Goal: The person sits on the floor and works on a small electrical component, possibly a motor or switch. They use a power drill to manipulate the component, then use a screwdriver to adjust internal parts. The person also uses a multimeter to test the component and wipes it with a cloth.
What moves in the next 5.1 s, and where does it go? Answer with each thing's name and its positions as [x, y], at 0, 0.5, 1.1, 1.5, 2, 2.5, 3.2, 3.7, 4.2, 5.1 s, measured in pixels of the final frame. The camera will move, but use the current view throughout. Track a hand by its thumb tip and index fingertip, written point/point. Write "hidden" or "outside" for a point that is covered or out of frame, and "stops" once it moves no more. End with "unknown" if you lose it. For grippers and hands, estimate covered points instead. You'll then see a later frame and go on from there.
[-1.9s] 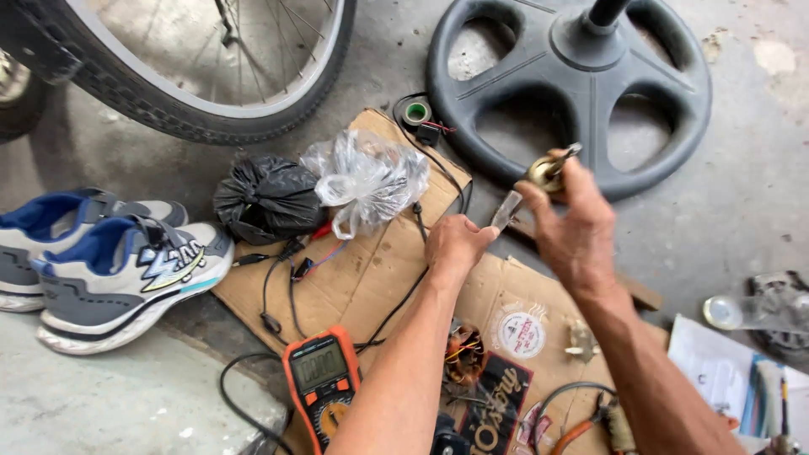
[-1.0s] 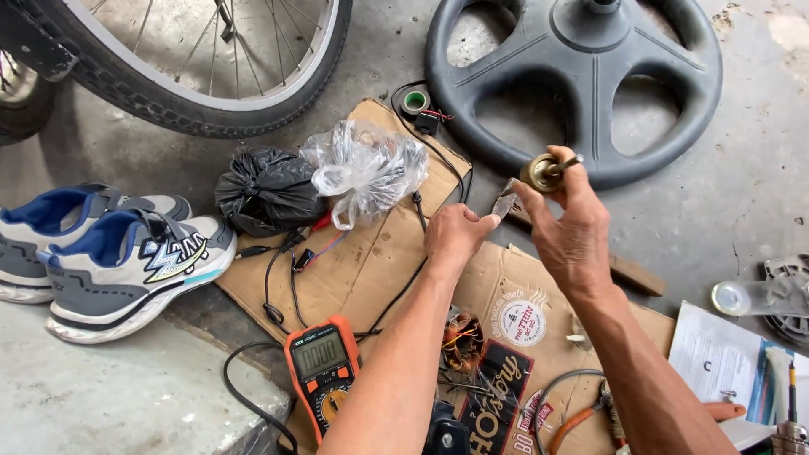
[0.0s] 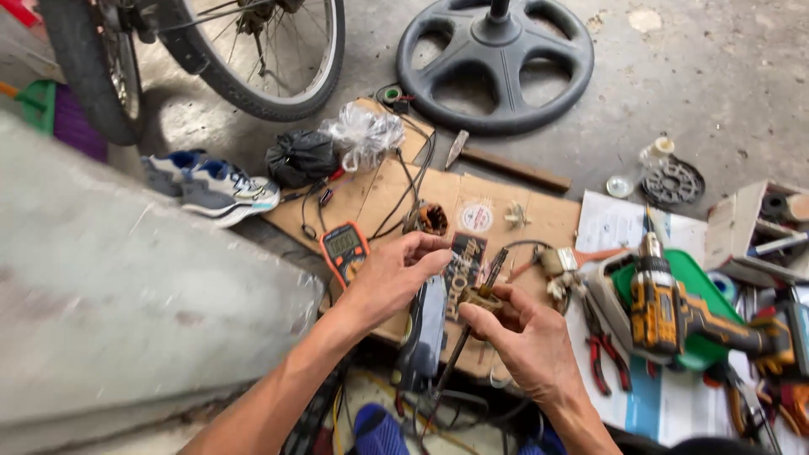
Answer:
motor rotor with steel shaft: [480, 305] outside outside outside outside outside [454, 447] [438, 436] [440, 432] [424, 424]
left hand: [447, 254]/[453, 250] outside/[468, 421] outside outside outside outside/[467, 447] [456, 453]/[457, 436] [447, 445]/[433, 427] [440, 444]/[433, 425] [420, 436]/[411, 417]
right hand: [464, 310]/[470, 294] outside/[501, 428] outside/[493, 448] outside outside outside/[489, 434] [524, 450]/[494, 422] outside/[482, 427] outside/[475, 439] outside

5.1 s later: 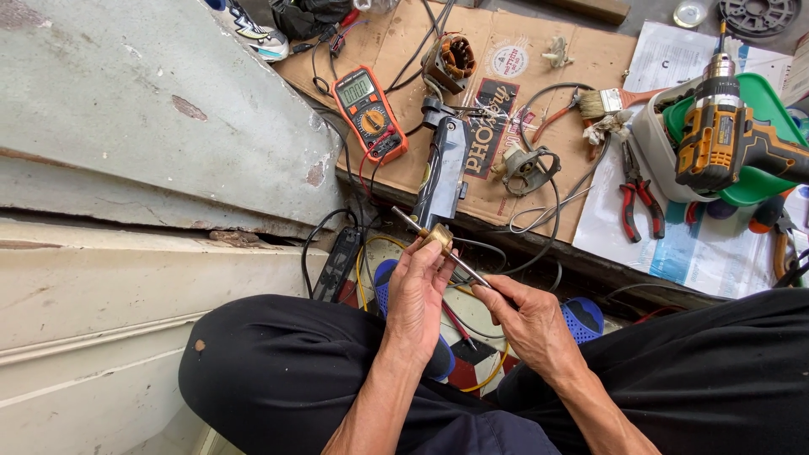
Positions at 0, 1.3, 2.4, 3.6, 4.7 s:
motor rotor with steel shaft: [439, 240] [437, 232] [442, 230] [447, 231] [587, 195]
left hand: [434, 247]/[427, 237] [433, 238]/[440, 224] [425, 239]/[440, 219] [444, 244]/[442, 220] [611, 194]/[582, 199]
right hand: [479, 291]/[467, 287] [481, 291]/[477, 276] [482, 285]/[469, 283] [479, 283]/[467, 306] [657, 257]/[673, 235]

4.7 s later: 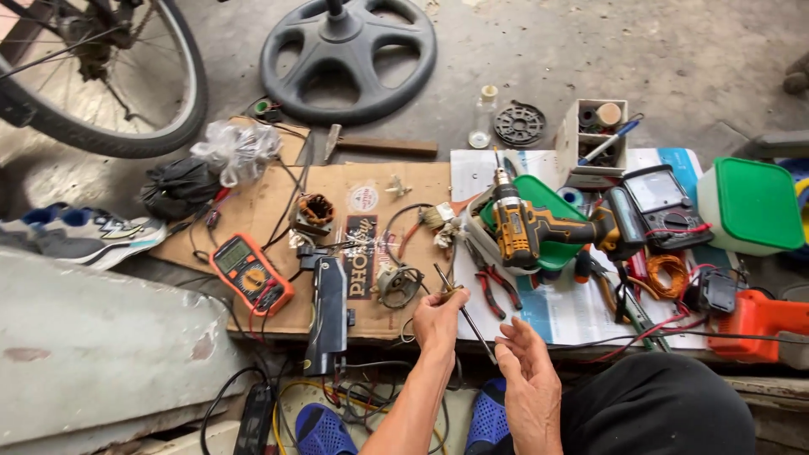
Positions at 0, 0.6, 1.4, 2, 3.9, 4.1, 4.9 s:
white tissue: hidden hidden hidden hidden outside outside [484, 375]
left hand: [465, 292]/[451, 299] [446, 290]/[452, 296] [386, 297]/[434, 299] [353, 226]/[353, 208] unknown
right hand: [504, 345]/[513, 318] [566, 334]/[519, 314] [615, 340]/[538, 301] [749, 446]/[676, 405] outside outside [502, 339]/[502, 334]

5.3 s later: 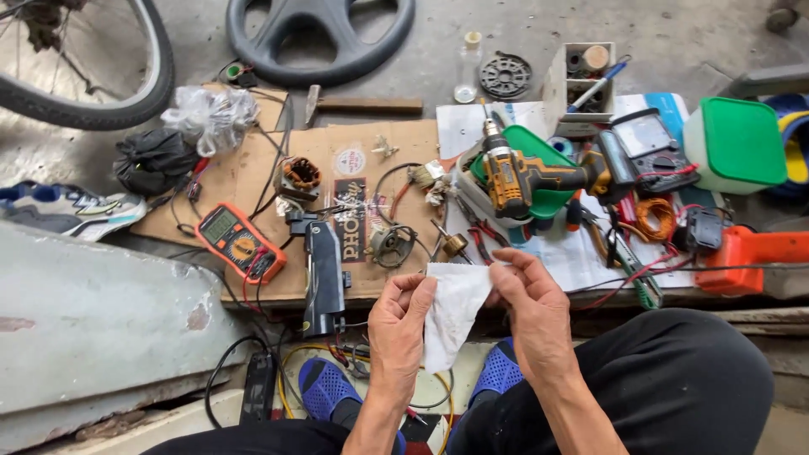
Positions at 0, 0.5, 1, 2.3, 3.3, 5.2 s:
white tissue: [453, 310] [434, 316] [426, 328] [367, 310] [346, 320] hidden
left hand: [430, 283]/[430, 281] [371, 278]/[397, 271] [431, 298]/[432, 305] [345, 287]/[348, 285] [329, 288]/[339, 289] unknown
right hand: [497, 269]/[494, 252] [435, 303]/[432, 288] [437, 301]/[435, 278] [548, 256]/[545, 242] [693, 261]/[692, 240] [594, 187]/[593, 171]

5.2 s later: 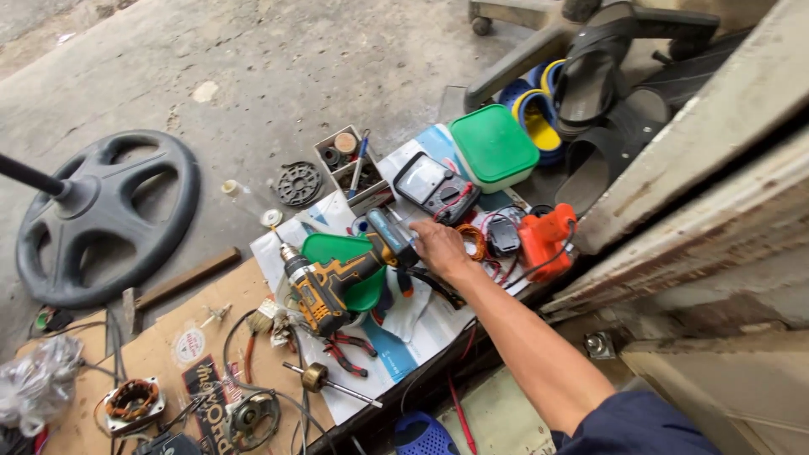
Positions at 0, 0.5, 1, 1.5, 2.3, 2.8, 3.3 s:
metal tweezers: hidden [402, 203] [465, 261] outside outside outside outside
right hand: [417, 242]/[408, 229] [410, 228]/[410, 223] [465, 257]/[458, 257] outside outside outside outside

